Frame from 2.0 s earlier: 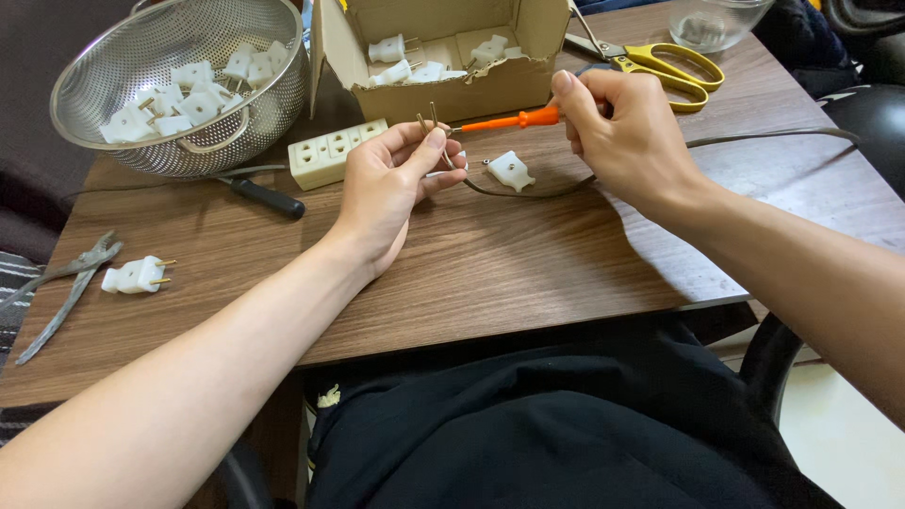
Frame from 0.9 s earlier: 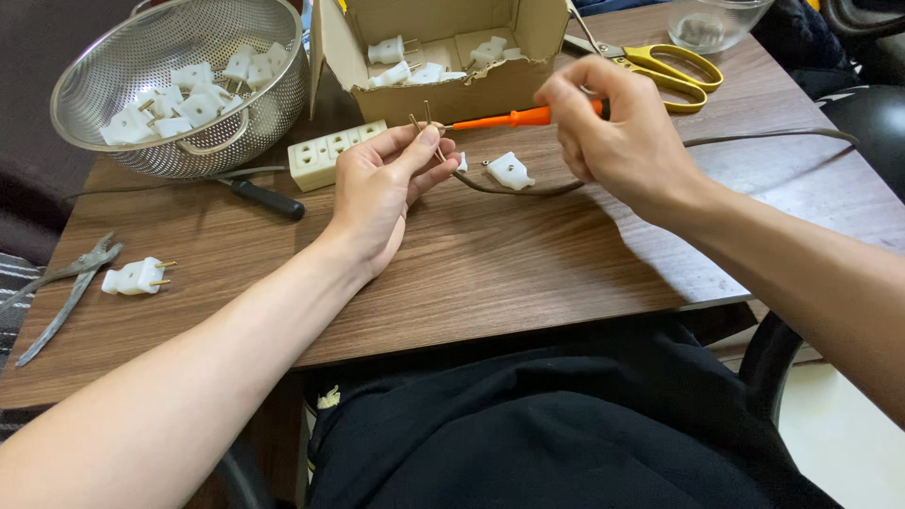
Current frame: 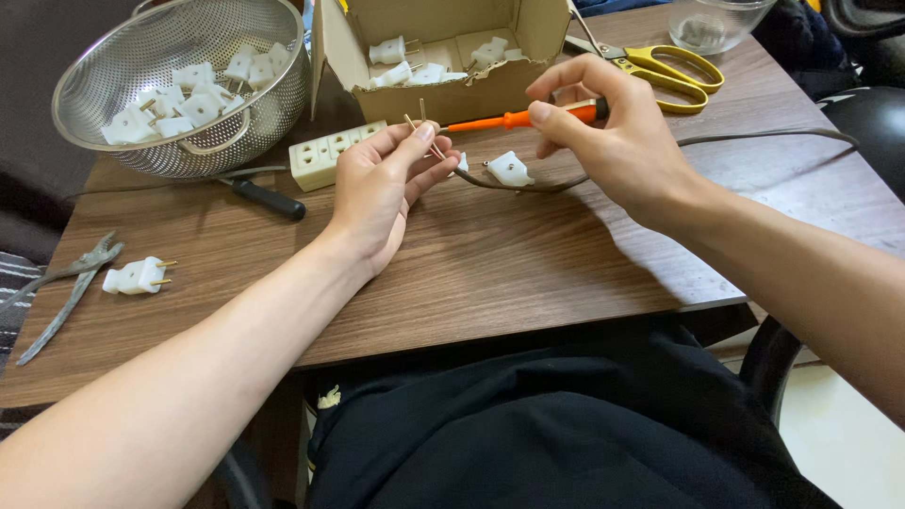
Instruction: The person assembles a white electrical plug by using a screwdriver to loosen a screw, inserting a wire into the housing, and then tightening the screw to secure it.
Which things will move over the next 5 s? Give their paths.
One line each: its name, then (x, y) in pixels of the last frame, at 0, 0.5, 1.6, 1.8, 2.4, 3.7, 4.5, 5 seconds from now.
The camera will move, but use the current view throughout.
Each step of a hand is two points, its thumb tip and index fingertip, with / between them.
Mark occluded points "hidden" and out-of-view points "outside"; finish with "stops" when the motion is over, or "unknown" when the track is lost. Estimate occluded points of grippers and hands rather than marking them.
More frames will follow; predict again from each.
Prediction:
orange screwdriver: (520, 119) (509, 131) (520, 124) (522, 119) (510, 138) (524, 118) stops
left hand: (432, 128)/(440, 137) (418, 123)/(420, 135) (432, 129)/(440, 137) (433, 128)/(438, 134) (413, 121)/(414, 133) (434, 129)/(439, 134) stops
right hand: (530, 108)/(532, 102) (520, 121)/(520, 130) (527, 107)/(533, 118) (530, 109)/(536, 116) (529, 114)/(525, 127) (549, 80)/(540, 121) (531, 112)/(544, 117) (533, 101)/(547, 131)

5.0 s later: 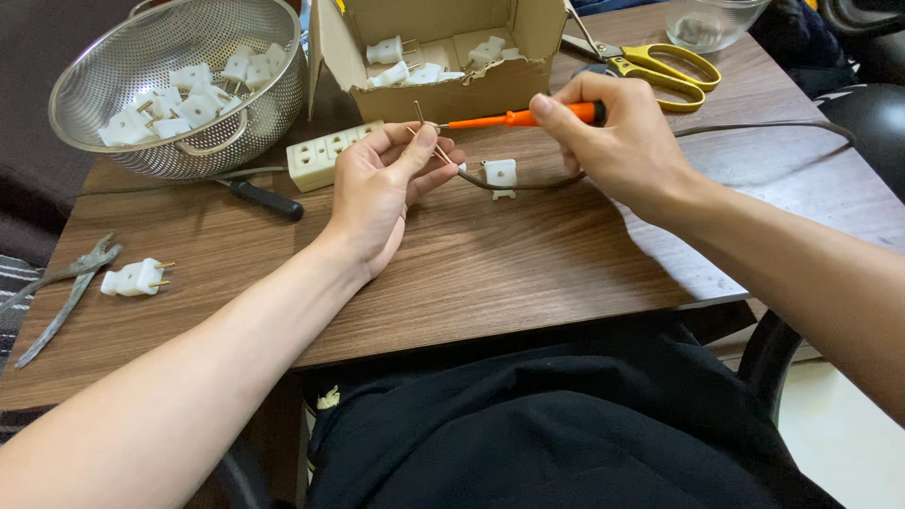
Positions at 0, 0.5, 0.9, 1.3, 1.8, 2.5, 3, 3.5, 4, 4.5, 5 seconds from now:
brass plug pin: (420, 112) (425, 115) (425, 115) (426, 117) (426, 116) (425, 118) (426, 119) (426, 118) (435, 112) (446, 126) (457, 140)
brass plug pin: (412, 131) (415, 134) (415, 133) (416, 135) (415, 134) (414, 137) (416, 138) (416, 138) (428, 134) (439, 130) (429, 136)
left hand: (431, 130)/(436, 133) (435, 131)/(439, 139) (436, 132)/(439, 140) (437, 134)/(440, 140) (436, 133)/(437, 139) (434, 134)/(434, 144) (435, 137)/(437, 145) (436, 136)/(434, 147) (444, 133)/(450, 134) (449, 144)/(456, 156) (446, 149)/(442, 125)
right hand: (531, 100)/(545, 131) (538, 89)/(580, 151) (533, 98)/(563, 140) (533, 95)/(575, 153) (523, 123)/(543, 124) (527, 109)/(543, 135) (529, 106)/(545, 138) (528, 105)/(551, 139) (537, 96)/(558, 129) stops

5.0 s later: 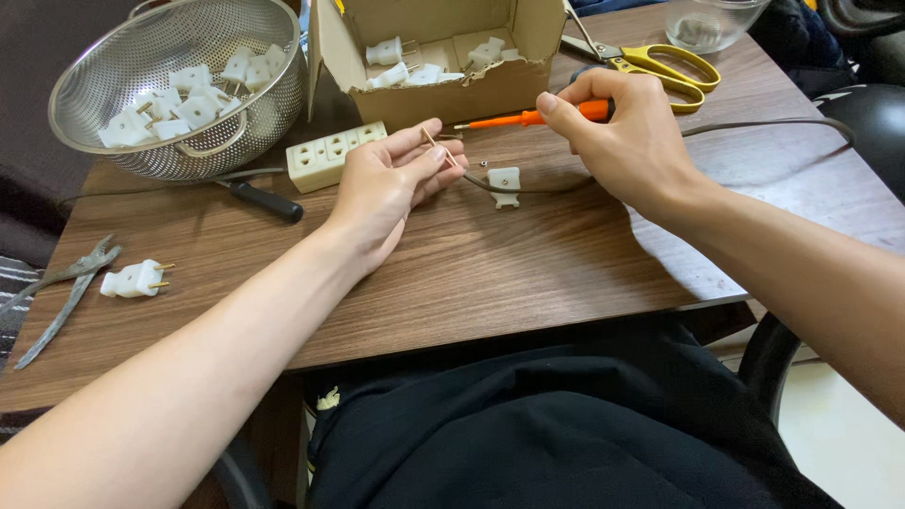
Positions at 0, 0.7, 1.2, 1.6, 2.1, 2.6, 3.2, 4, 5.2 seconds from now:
brass plug pin: (428, 137) (423, 125) (430, 122) (431, 121) (433, 118) (436, 123) (435, 125) (427, 124) (425, 121)
right hand: (539, 100)/(553, 130) (530, 106)/(547, 136) (534, 99)/(550, 129) (540, 97)/(554, 126) (540, 100)/(554, 126) (534, 95)/(562, 134) (543, 97)/(543, 101) (559, 74)/(539, 109) (540, 93)/(551, 123)

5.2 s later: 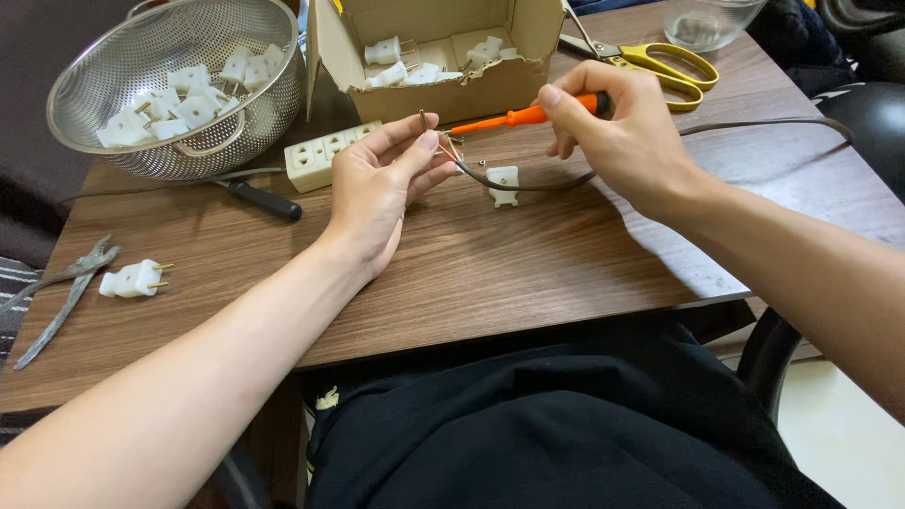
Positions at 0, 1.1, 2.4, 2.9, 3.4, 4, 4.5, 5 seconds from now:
orange screwdriver: (523, 116) (520, 118) (522, 123) (514, 125) (516, 122) (516, 125) (511, 127) (519, 134)
left hand: (435, 137)/(435, 121) (436, 140)/(438, 122) (436, 138)/(439, 123) (435, 136)/(435, 118) (432, 132)/(430, 124) (430, 133)/(435, 128) (426, 130)/(428, 127) (419, 125)/(422, 125)
right hand: (538, 91)/(549, 121) (529, 102)/(547, 122) (529, 99)/(547, 143) (519, 119)/(529, 129) (524, 115)/(534, 125) (521, 115)/(523, 131) (517, 112)/(521, 137) (506, 168)/(520, 151)

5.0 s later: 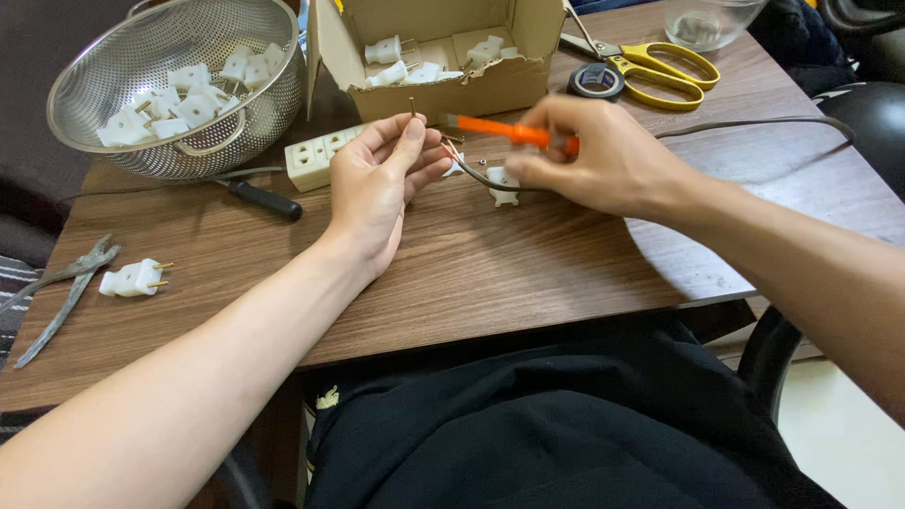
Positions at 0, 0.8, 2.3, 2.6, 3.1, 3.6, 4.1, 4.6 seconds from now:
orange screwdriver: (520, 133) (573, 115) (508, 127) stops
brown electrical cable: (686, 130) (696, 104) (689, 105) stops
brass plug pin: (413, 107) (420, 111) (408, 150) (388, 150) (394, 143) (401, 136) (408, 129) hidden
white plug housing half: (502, 185) (502, 185) (501, 174) (503, 167) (523, 145) (531, 135) (511, 149) (496, 200)
left hand: (420, 124)/(423, 123) (428, 129)/(426, 128) (440, 133)/(431, 130) (421, 124)/(414, 116) (440, 145)/(439, 130) (424, 140)/(433, 124) (418, 132)/(413, 118) (491, 190)/(480, 182)
right hand: (507, 167)/(520, 150) (557, 141)/(569, 131) (501, 195)/(508, 165) (515, 186)/(515, 153) (541, 144)/(531, 137) (546, 123)/(541, 126) (534, 131)/(517, 124) (495, 209)/(492, 184)

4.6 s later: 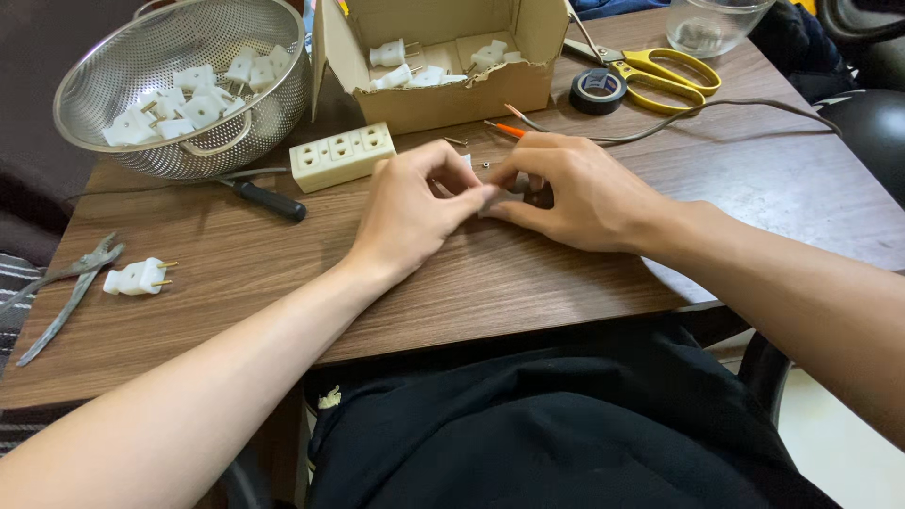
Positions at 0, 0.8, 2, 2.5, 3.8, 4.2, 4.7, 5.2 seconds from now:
left hand: (493, 192)/(482, 185) (473, 189)/(483, 188) (467, 197)/(476, 199) (464, 198)/(471, 201) (466, 206)/(477, 201) (447, 199)/(479, 183) (454, 137)/(464, 149) (453, 133)/(447, 136)

